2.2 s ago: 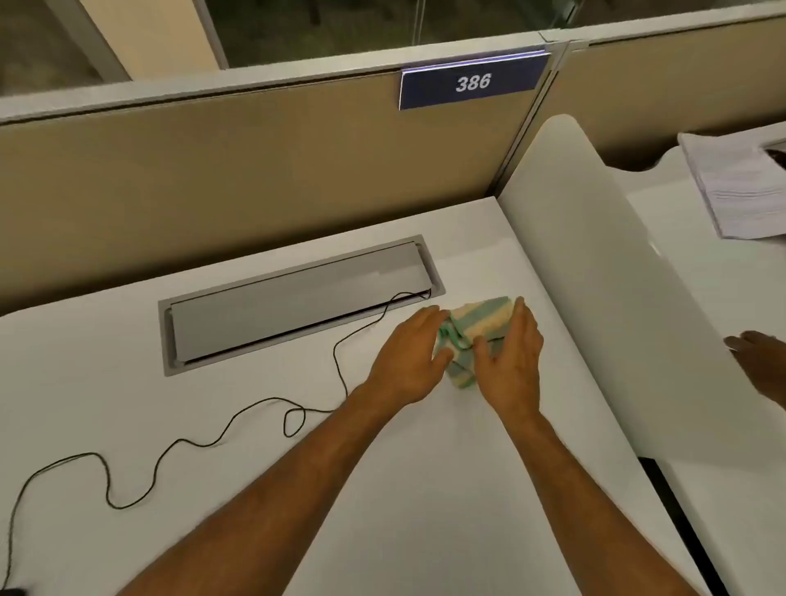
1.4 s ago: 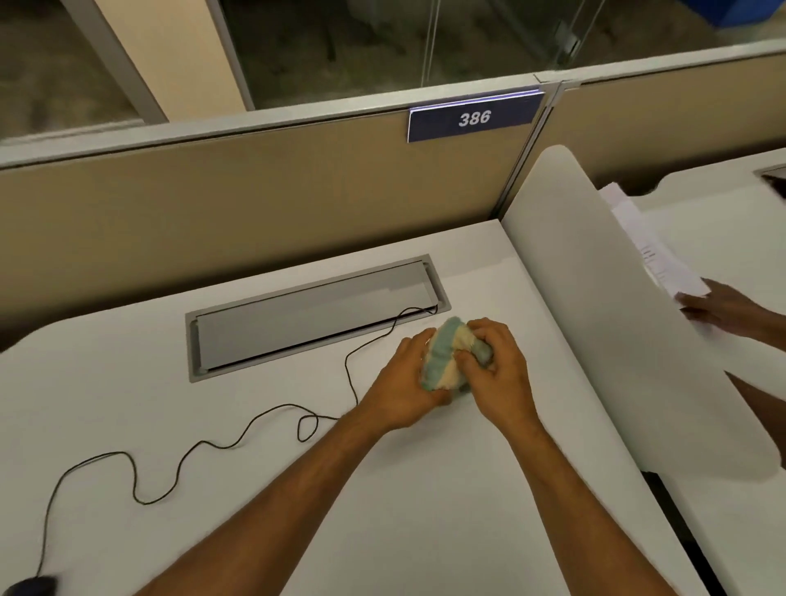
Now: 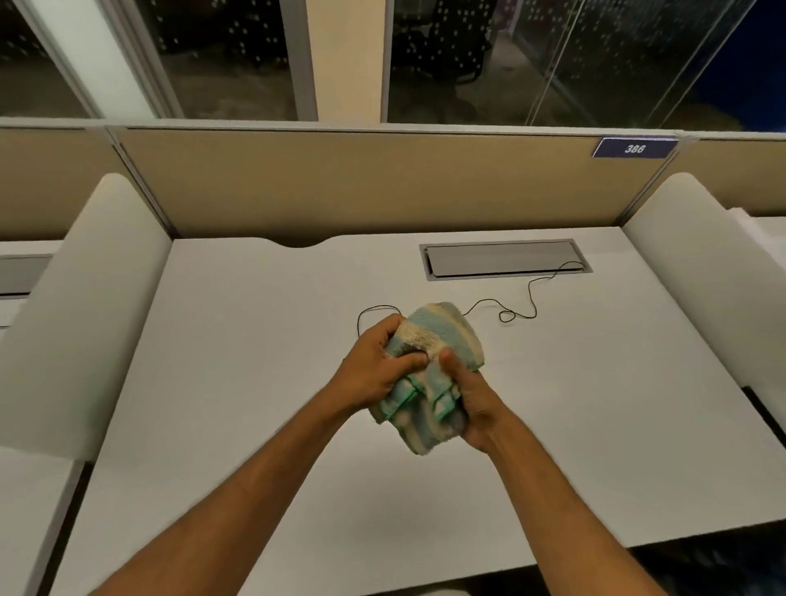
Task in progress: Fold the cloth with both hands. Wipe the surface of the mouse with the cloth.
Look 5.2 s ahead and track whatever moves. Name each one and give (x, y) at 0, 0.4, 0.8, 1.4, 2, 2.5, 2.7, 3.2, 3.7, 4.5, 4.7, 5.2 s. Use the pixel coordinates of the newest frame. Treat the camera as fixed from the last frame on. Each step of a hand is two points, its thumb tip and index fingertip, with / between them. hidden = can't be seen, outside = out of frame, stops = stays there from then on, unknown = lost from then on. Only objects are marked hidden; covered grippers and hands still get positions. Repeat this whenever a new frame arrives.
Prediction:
green and yellow striped cloth: (429, 375) (412, 367) (396, 373) (405, 394) (396, 383) (389, 377) (393, 385) (387, 371) (401, 404) (386, 364) (397, 360) (387, 388)
left hand: (423, 355)/(417, 338) (367, 387)/(357, 354) (358, 412)/(337, 354) (364, 407)/(341, 356) (364, 405)/(340, 355) stops
right hand: (437, 350)/(412, 351) (413, 358)/(409, 315) (396, 376)/(377, 354) (395, 414)/(369, 385) (382, 397)/(359, 367) (387, 394)/(365, 360) (380, 406)/(357, 375) (381, 379)/(369, 349) (387, 426)/(368, 389) (380, 375)/(363, 353) (389, 372)/(370, 346) (387, 382)/(375, 356)

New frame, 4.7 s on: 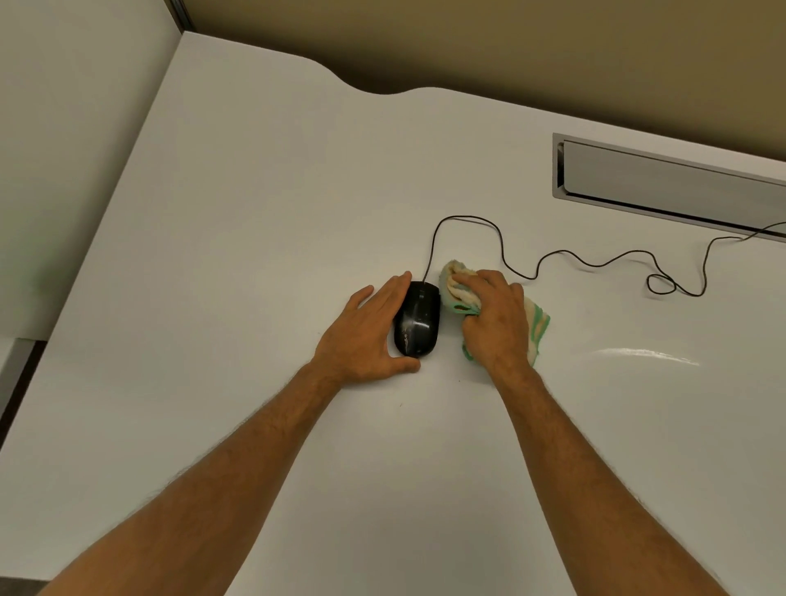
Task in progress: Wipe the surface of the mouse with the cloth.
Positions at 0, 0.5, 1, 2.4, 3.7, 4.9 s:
green and yellow striped cloth: (491, 310) (470, 351) (361, 343) (384, 324) (339, 266) (379, 319)
left hand: (424, 362)/(403, 276) (424, 363)/(403, 272) (362, 297)/(392, 318) (395, 386)/(411, 342) (364, 281)/(340, 248) (405, 375)/(416, 329)
right hand: (473, 322)/(455, 275) (471, 341)/(464, 297) (345, 376)/(370, 316) (415, 352)/(418, 294) (425, 341)/(426, 287) (429, 344)/(426, 289)

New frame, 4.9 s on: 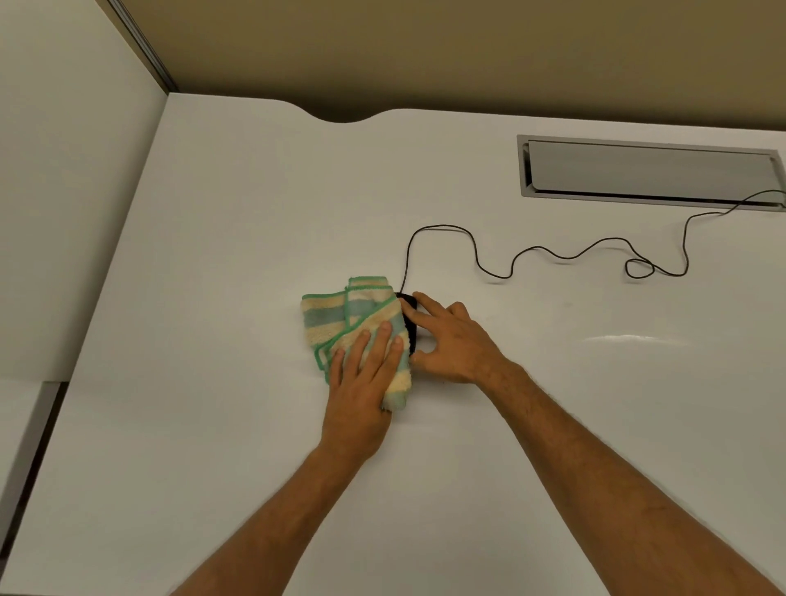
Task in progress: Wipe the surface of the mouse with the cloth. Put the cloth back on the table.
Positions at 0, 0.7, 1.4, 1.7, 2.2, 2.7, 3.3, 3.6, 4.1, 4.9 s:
green and yellow striped cloth: (359, 332) (328, 322) (370, 375) (371, 372) (378, 379) (422, 328) (644, 316) outside outside outside
left hand: (388, 383)/(394, 338) (332, 338)/(310, 307) (383, 443)/(409, 393) (348, 414)/(385, 366) (313, 377)/(364, 257) (391, 405)/(431, 257) (645, 310)/(589, 251) (770, 232)/(746, 197) outside outside
right hand: (408, 351)/(402, 299) (411, 337)/(402, 298) (425, 349)/(404, 301) (417, 357)/(397, 282) (431, 326)/(403, 325) (490, 283)/(472, 242) (755, 297)/(764, 240) outside outside outside

